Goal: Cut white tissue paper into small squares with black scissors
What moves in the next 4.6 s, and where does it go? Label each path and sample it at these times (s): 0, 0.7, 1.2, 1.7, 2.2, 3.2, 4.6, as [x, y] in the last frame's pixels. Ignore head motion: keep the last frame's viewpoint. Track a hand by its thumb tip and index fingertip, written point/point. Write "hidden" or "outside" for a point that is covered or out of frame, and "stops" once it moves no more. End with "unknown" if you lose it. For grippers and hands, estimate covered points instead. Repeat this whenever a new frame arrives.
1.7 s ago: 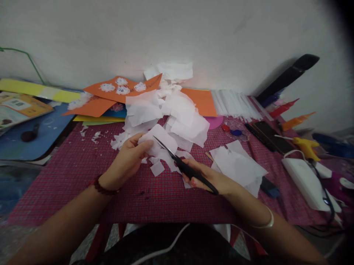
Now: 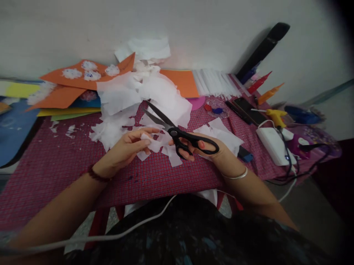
black-handled scissors: [176, 134] [209, 103] [257, 81] [253, 81] [240, 87] [168, 144] [169, 185]
white tissue paper sheet: [221, 135] [221, 135] [221, 135] [221, 143] [162, 113] [126, 200] [122, 200]
left hand: [154, 142]/[155, 143] [139, 128]/[141, 130] [189, 139]/[185, 141] [209, 147]/[207, 149] [147, 124]/[148, 125] [111, 218]/[107, 223] [120, 186]/[113, 187]
right hand: [201, 146]/[171, 147] [229, 114]/[195, 112] [269, 87]/[232, 87] [260, 84]/[230, 89] [251, 102]/[218, 99] [184, 163]/[166, 152] [183, 193]/[170, 185]

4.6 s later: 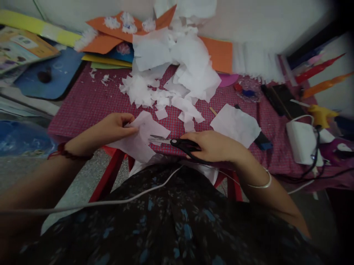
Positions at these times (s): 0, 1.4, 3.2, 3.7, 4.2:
black-handled scissors: [179, 144] [183, 102] [183, 100] [181, 106] [181, 107]
white tissue paper sheet: [141, 136] [142, 76] [152, 93] stops
left hand: [139, 130]/[133, 130] [130, 68]/[135, 60] [152, 79]/[153, 85] [153, 89]/[150, 88] [156, 93]/[153, 93]
right hand: [190, 152]/[180, 145] [194, 116]/[176, 104] [189, 112]/[176, 104] [185, 127]/[177, 106] [187, 126]/[178, 109]

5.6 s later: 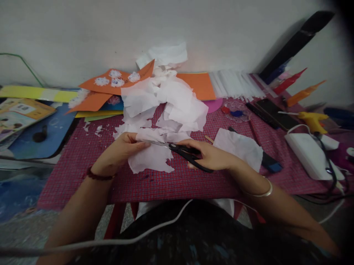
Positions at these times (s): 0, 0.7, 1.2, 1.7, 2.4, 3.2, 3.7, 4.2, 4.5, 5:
black-handled scissors: [176, 149] [176, 152] [177, 151] [182, 140] [180, 149] [175, 144] stops
white tissue paper sheet: [150, 153] [154, 157] [154, 156] [155, 146] [131, 130] [146, 130] [147, 129] [145, 129] [149, 136] [156, 145]
left hand: [154, 147]/[152, 146] [158, 154]/[157, 152] [158, 153]/[158, 152] [154, 154]/[153, 149] [134, 132]/[132, 124] [151, 137]/[147, 134] [150, 137]/[147, 133] [137, 128]/[139, 123] [146, 134]/[143, 133] [156, 144]/[153, 142]
right hand: [184, 168]/[173, 147] [184, 168]/[172, 150] [185, 168]/[173, 155] [185, 156]/[178, 142] [197, 171]/[175, 150] [180, 167]/[171, 141] [180, 166]/[171, 142] [180, 162]/[170, 144] [181, 168]/[171, 144] [180, 167]/[171, 144]

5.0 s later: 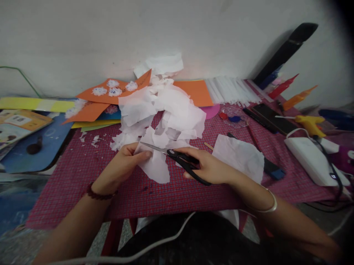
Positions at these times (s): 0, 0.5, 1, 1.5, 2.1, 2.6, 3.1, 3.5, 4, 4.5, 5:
black-handled scissors: [175, 155] [174, 157] [174, 157] [174, 158] [185, 145] [177, 160] [176, 158] [175, 158] [175, 155] [174, 156] [175, 160]
white tissue paper sheet: [154, 156] [154, 153] [158, 163] [160, 164] [149, 150] [128, 134] [138, 139] [138, 140] [139, 138] [137, 144] [146, 149]
left hand: [154, 155]/[151, 153] [153, 150]/[150, 150] [157, 154]/[154, 156] [159, 156]/[158, 158] [147, 153]/[148, 148] [129, 137]/[126, 136] [140, 142]/[138, 138] [142, 142]/[139, 139] [147, 143]/[146, 145] [155, 157]/[155, 151] [148, 151]/[147, 156]
right hand: [180, 178]/[170, 154] [179, 177]/[169, 154] [181, 181]/[169, 156] [180, 179]/[169, 158] [192, 169]/[176, 146] [189, 183]/[170, 160] [181, 178]/[170, 161] [183, 179]/[171, 163] [187, 175]/[172, 161] [185, 176]/[169, 160] [187, 179]/[173, 166]

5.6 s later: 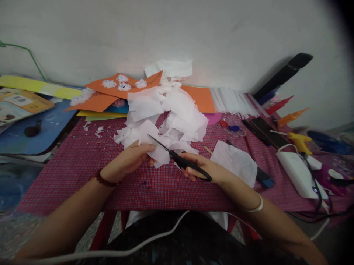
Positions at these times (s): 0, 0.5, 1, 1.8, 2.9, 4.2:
black-handled scissors: [176, 158] [176, 160] [176, 157] [176, 157] hidden [296, 118]
white tissue paper sheet: [153, 144] [151, 143] [157, 148] [156, 150] [134, 141] hidden
left hand: [158, 147]/[157, 151] [145, 134]/[145, 137] [155, 143]/[154, 150] [160, 146]/[158, 142] [142, 127]/[139, 129] unknown

